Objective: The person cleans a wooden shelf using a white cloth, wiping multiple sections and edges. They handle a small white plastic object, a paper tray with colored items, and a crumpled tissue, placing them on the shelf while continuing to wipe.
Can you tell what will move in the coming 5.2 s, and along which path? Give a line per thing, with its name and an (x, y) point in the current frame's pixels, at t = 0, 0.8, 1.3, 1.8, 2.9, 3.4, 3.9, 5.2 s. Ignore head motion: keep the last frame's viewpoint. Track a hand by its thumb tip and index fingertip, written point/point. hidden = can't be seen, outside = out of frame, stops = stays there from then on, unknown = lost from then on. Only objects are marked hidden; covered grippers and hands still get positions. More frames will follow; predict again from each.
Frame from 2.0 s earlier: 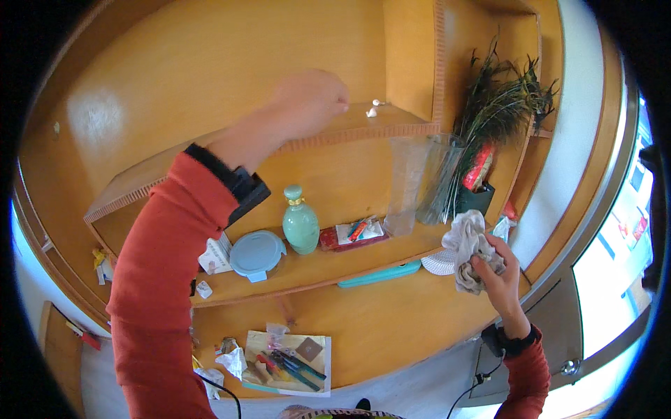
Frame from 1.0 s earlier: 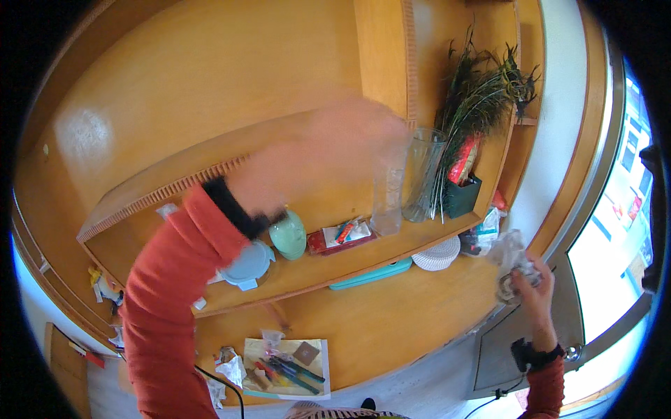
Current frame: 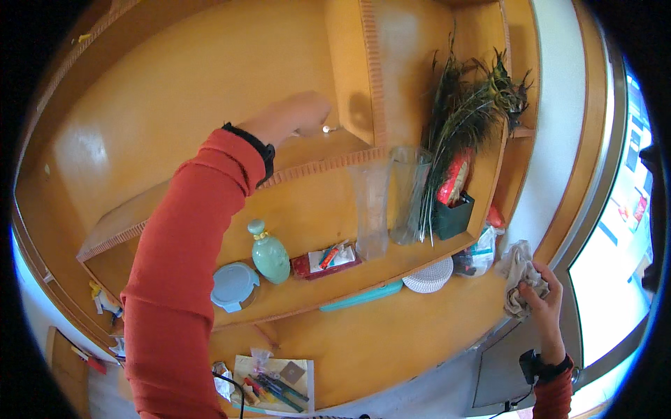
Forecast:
white cleaning cloth: (521, 279) (485, 252) (325, 128) (332, 98) (373, 136) (258, 155) (378, 141) (234, 162)
small white plastic pieces: (328, 129) (223, 147) (145, 171) (128, 198) stops
left hand: (308, 128)/(318, 125) (297, 123)/(295, 116) (148, 175)/(145, 165) (131, 200)/(128, 196) stops
right hand: (523, 286)/(528, 269) (490, 264)/(493, 243) (342, 143)/(341, 122) (341, 87)/(339, 70) (338, 133)/(349, 130) (269, 154)/(251, 152) (349, 135)/(357, 132) (245, 193)/(245, 175)

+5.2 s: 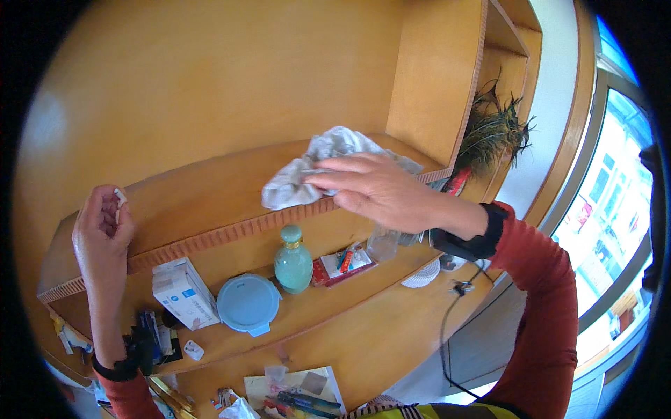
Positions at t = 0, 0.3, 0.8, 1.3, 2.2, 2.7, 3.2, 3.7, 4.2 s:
white cleaning cloth: (320, 159) (387, 141) (418, 148) (427, 154) (244, 169) (421, 161) (305, 148) (143, 192) (355, 156)
small white plastic pieces: (120, 201) (122, 198) (121, 201) (125, 200) (121, 198) (127, 197) (100, 196) hidden hidden
left hand: (122, 207)/(118, 198) (123, 206)/(119, 200) (123, 206)/(120, 201) (128, 206)/(123, 199) (126, 203)/(120, 198) (130, 207)/(123, 197) (104, 203)/(96, 196) unknown
right hand: (346, 200)/(324, 176) (400, 141)/(390, 136) (395, 137)/(390, 136) (404, 144)/(403, 142) (267, 179)/(259, 167) (387, 143)/(387, 144) (304, 160)/(294, 142) (166, 203)/(174, 200) (317, 146)/(325, 149)

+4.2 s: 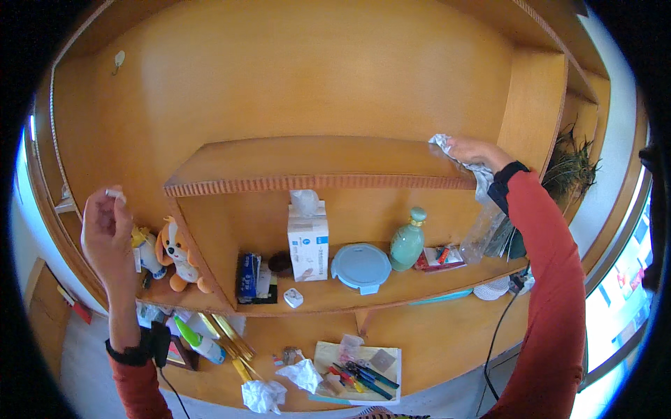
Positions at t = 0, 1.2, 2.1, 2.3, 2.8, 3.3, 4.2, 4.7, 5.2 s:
white cleaning cloth: (472, 167) (302, 145) (331, 160) (294, 156) (236, 172) (205, 182) (340, 158) (199, 171) (324, 146)
small white plastic pieces: (115, 195) (104, 288) (95, 294) (95, 300) (99, 304) (105, 295) (100, 292) (112, 292) (102, 307)
left hand: (120, 202)/(118, 195) (105, 294)/(101, 283) (97, 300)/(93, 289) (97, 306)/(93, 298) (100, 309)/(97, 300) (106, 301)/(103, 292) (101, 295)/(99, 288) (112, 298)/(110, 287) (104, 312)/(101, 305)
right hand: (446, 153)/(450, 157) (305, 154)/(305, 150) (305, 143)/(312, 144) (253, 146)/(255, 139) (214, 162)/(202, 160) (207, 180)/(195, 177) (324, 131)/(335, 122) (201, 176)/(207, 163) (290, 140)/(311, 139)

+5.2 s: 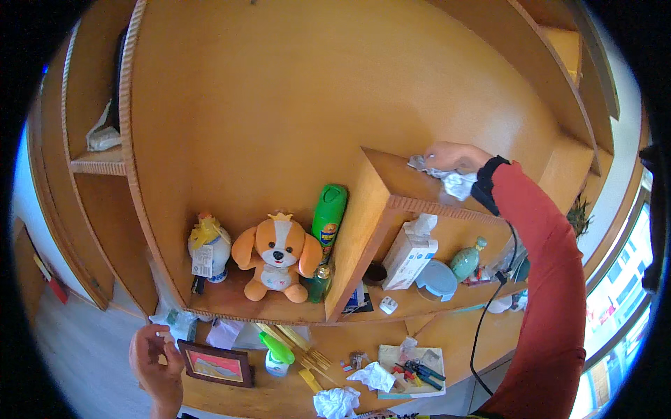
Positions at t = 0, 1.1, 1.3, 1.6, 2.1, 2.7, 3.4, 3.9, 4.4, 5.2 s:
white cleaning cloth: (451, 181) (473, 198) (466, 195) (432, 195) (526, 215) (530, 216) (538, 242) (548, 294) (530, 302) (520, 322)
small white plastic pieces: (165, 335) (338, 243) (424, 160) (418, 135) (385, 140) (357, 141) (356, 137) (474, 160) (566, 213) hidden
left hand: (170, 342)/(164, 331) (321, 249)/(322, 239) (390, 168)/(385, 162) (385, 138)/(380, 133) (355, 143)/(353, 139) (328, 145)/(329, 140) (328, 136)/(326, 133) (438, 150)/(436, 147) (551, 209)/(550, 203) (515, 193)/(513, 192)
right hand: (423, 167)/(434, 170) (473, 196)/(460, 187) (475, 199)/(463, 188) (458, 201)/(445, 189) (525, 214)/(521, 209) (522, 206)/(519, 204) (543, 240)/(540, 228) (553, 285)/(552, 275) (535, 297)/(533, 289) (521, 319)/(519, 314)

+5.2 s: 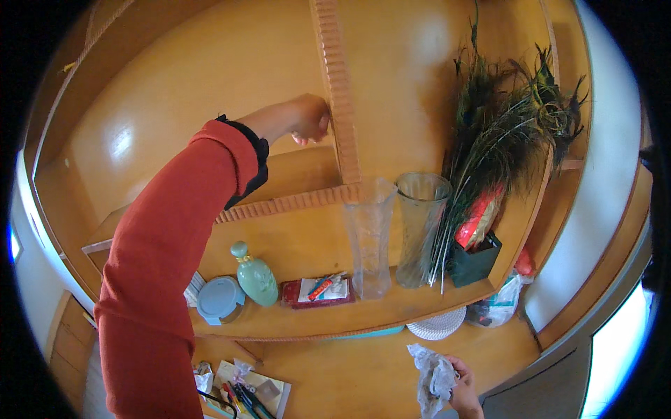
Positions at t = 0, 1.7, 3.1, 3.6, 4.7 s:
white cleaning cloth: (433, 379) (401, 412) (338, 415) (322, 402) (322, 402)
left hand: (320, 138)/(315, 138) (184, 278)/(200, 259) outside (220, 415)/(220, 408) (217, 404)/(216, 397)
right hand: (441, 371)/(440, 361) (414, 409)/(419, 388) (353, 409)/(347, 402) outside outside

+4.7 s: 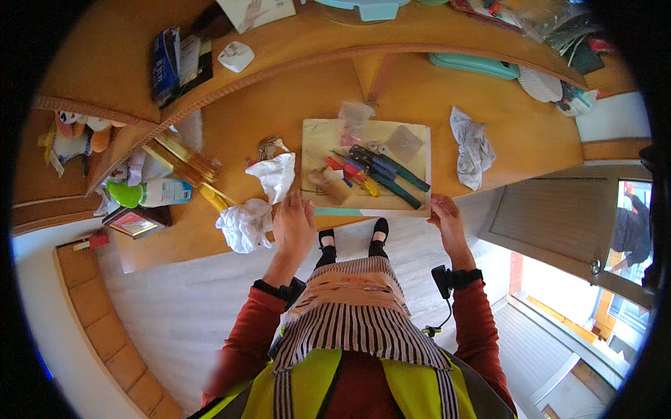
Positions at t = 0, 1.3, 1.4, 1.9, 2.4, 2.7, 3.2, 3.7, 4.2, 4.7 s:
stack of papers with hand tools: (366, 168) (367, 175) (368, 178) (369, 183) (366, 177) (366, 173) (373, 174) (379, 177) (398, 168) (475, 143)
left hand: (309, 202)/(300, 193) (300, 200)/(296, 199) (302, 203)/(296, 203) (309, 221)/(303, 221) (308, 216)/(306, 217) (303, 202)/(305, 209) (318, 204)/(312, 207) (317, 211)/(312, 215) (320, 210)/(313, 218) (374, 190)/(352, 203)
right hand: (434, 202)/(431, 198) (426, 216)/(424, 196) (428, 218)/(426, 199) (427, 223)/(425, 204) (421, 218)/(421, 199) (422, 219)/(422, 198) (429, 217)/(428, 192) (440, 223)/(439, 198) (469, 227)/(470, 197) (553, 242)/(560, 203)

